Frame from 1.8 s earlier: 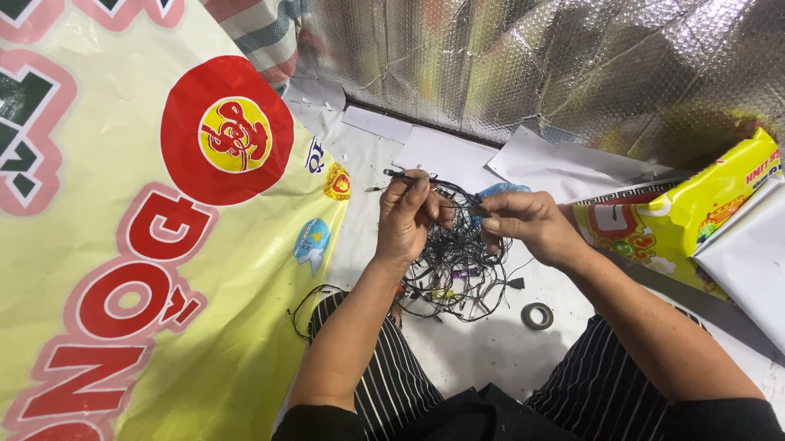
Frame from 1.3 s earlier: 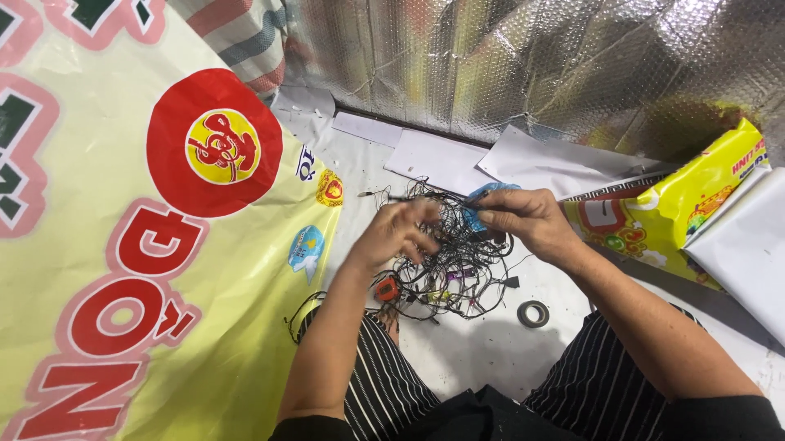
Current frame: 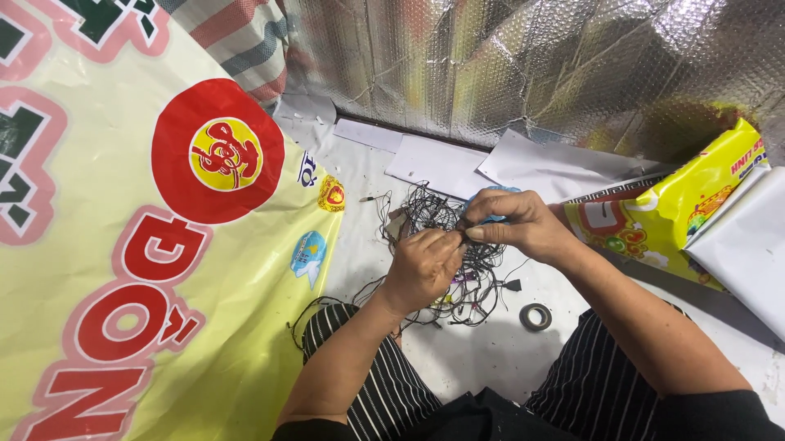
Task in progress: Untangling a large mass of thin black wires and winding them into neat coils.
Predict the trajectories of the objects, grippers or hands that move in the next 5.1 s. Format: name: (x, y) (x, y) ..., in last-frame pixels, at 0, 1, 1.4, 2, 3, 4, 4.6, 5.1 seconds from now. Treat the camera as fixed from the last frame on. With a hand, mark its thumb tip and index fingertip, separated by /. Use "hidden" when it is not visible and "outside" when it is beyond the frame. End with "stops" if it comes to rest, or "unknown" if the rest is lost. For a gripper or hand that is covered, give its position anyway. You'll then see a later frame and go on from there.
thin black string-light wire: (462, 233) (453, 214) (404, 169) (388, 204) (405, 151) (424, 166) (401, 164) (401, 170)
left hand: (463, 245)/(463, 240) (424, 219)/(443, 217) (364, 187)/(384, 172) (343, 181)/(361, 151) (355, 121)/(367, 114) (419, 161)/(425, 145) (386, 147)/(393, 125) (384, 143)/(390, 132)
right hand: (472, 235)/(463, 230) (466, 227)/(465, 221) (479, 214)/(487, 209) (473, 234)/(468, 235) (410, 219)/(406, 199) (430, 198)/(434, 201) (443, 178)/(433, 188) (423, 209)/(421, 207)

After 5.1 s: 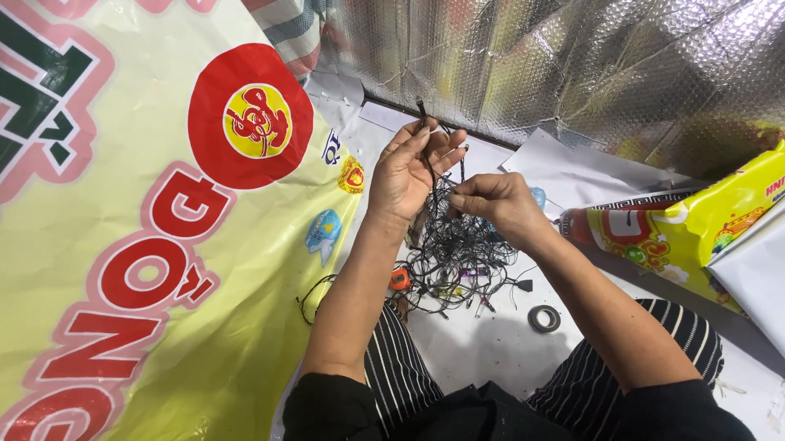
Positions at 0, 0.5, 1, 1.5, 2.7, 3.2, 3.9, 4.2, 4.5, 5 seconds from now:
thin black string-light wire: (435, 159) (437, 163) (445, 166) (456, 154) (464, 156) (461, 152) (452, 162) (444, 161) stops
left hand: (422, 131)/(429, 121) (417, 126)/(427, 123) (424, 129)/(432, 126) (426, 133)/(438, 131) (439, 140)/(454, 137) (427, 135)/(444, 129) (440, 147)/(444, 115) (434, 142)/(429, 106) (424, 139)/(419, 105) (426, 137)/(422, 104)
right hand: (453, 200)/(451, 198) (447, 205)/(450, 207) (443, 214)/(450, 213) (445, 218)/(458, 218) (464, 227)/(462, 224) (453, 227)/(442, 226) (459, 209)/(461, 202) (457, 200)/(458, 195) (455, 200)/(445, 197) (455, 202)/(456, 197)

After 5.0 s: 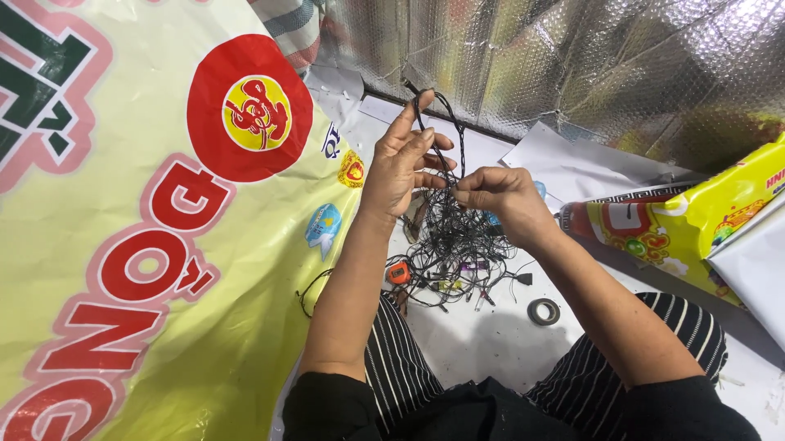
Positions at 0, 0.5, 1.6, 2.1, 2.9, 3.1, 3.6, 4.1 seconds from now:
thin black string-light wire: (444, 152) (448, 155) (452, 150) (445, 156) (438, 146) (439, 147) (461, 143) (464, 151)
left hand: (429, 129)/(425, 95) (434, 130)/(431, 96) (431, 135)/(436, 127) (419, 119)/(423, 108) (429, 124)/(425, 115) (431, 125)/(428, 116) (448, 123)/(446, 109) (457, 124)/(455, 116)
right hand: (458, 195)/(459, 191) (456, 200)/(459, 190) (470, 188)/(456, 190) (464, 193)/(457, 196) (470, 183)/(457, 172) (466, 186)/(457, 178) (477, 176)/(481, 176) (479, 184)/(481, 182)

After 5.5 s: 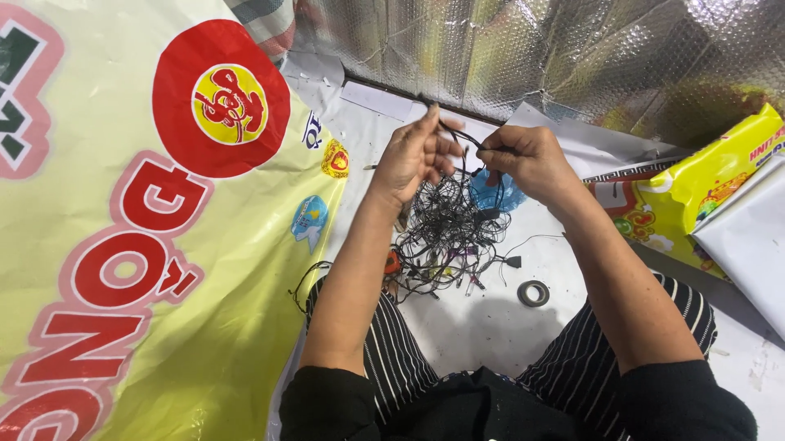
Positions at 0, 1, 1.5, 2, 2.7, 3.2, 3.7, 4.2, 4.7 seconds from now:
thin black string-light wire: (462, 136) (466, 168) (468, 164) (469, 157) (318, 153) (372, 168) (410, 151) (453, 156) (464, 185)
roll of black electrical tape: (532, 293) (532, 293) (532, 293) (532, 293) (532, 293) (521, 296) (529, 179) (502, 141) (515, 158)
left hand: (431, 107)/(455, 126) (463, 153)/(469, 139) (451, 166)/(449, 175) (444, 157)/(447, 162) (290, 129)/(292, 131) (360, 162)/(362, 164) (391, 151)/(402, 150) (444, 152)/(452, 140) (503, 202)/(490, 177)
right hand: (483, 159)/(481, 159) (479, 180)/(481, 180) (487, 164)/(486, 163) (487, 158)/(488, 157) (538, 237)/(536, 235) (538, 298)/(537, 291) (539, 184)/(542, 166) (506, 134)/(516, 115) (513, 151)/(519, 140)

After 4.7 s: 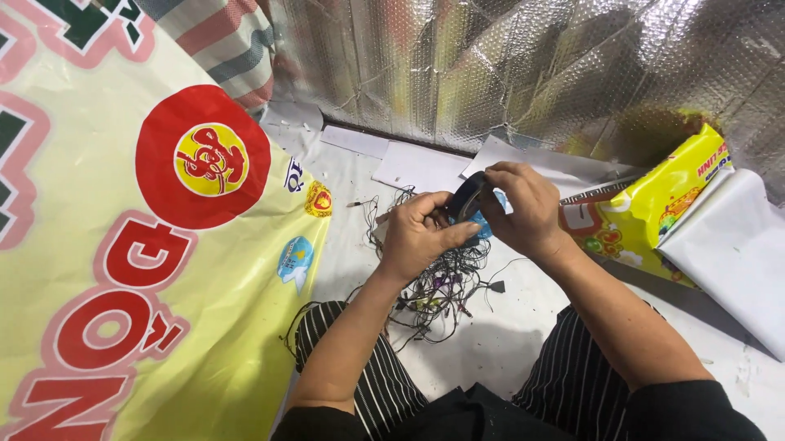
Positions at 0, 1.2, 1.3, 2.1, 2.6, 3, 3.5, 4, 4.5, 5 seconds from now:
thin black string-light wire: (439, 218) (433, 221) (436, 221) (443, 223) (443, 225) (441, 219) (445, 220) (444, 222) (440, 233) (445, 240)
roll of black electrical tape: (466, 196) (452, 187) (458, 188) (473, 202) (480, 228) (452, 198) (457, 201) (456, 203) (465, 218) (471, 227)
left hand: (476, 230)/(462, 208) (428, 192)/(437, 205) (433, 194)/(439, 209) (441, 202)/(444, 201) (464, 236)/(465, 205) (447, 205)/(442, 191) (446, 207)/(443, 192) (444, 210)/(439, 194) (457, 218)/(453, 210) (463, 223)/(465, 219)
right hand: (481, 182)/(484, 173) (456, 219)/(462, 158) (458, 219)/(462, 159) (492, 186)/(459, 180) (465, 196)/(446, 191) (479, 192)/(475, 180) (471, 211)/(471, 199) (476, 207)/(470, 202) (474, 229)/(464, 204) (478, 238)/(477, 221)

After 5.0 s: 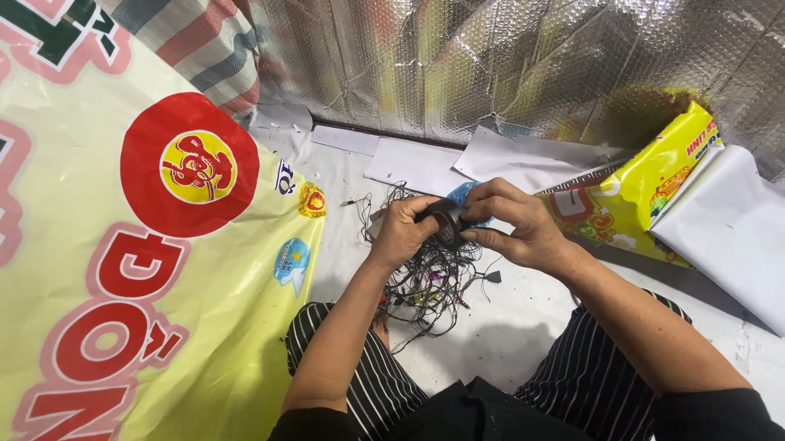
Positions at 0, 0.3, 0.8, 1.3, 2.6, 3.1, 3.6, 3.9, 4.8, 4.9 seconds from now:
thin black string-light wire: (433, 235) (436, 240) (440, 243) (436, 241) (449, 226) (443, 247) (436, 249) stops
roll of black electrical tape: (445, 225) (455, 234) (456, 241) (456, 225) (487, 199) (463, 229) (452, 247) stops
left hand: (450, 218)/(452, 213) (458, 225)/(460, 220) (459, 230)/(459, 224) (458, 218)/(462, 220) (445, 210)/(453, 208) (450, 226)/(456, 228) (448, 239)/(458, 228) (439, 232)/(449, 218) (446, 237)/(450, 221) (445, 237)/(449, 222)
right hand: (465, 232)/(462, 215) (473, 246)/(471, 203) (476, 253)/(472, 225) (466, 252)/(473, 189) (510, 181)/(485, 185) (458, 259)/(461, 195) (445, 282)/(452, 230) (451, 267)/(452, 251) (451, 264)/(453, 226) (450, 262)/(454, 228)

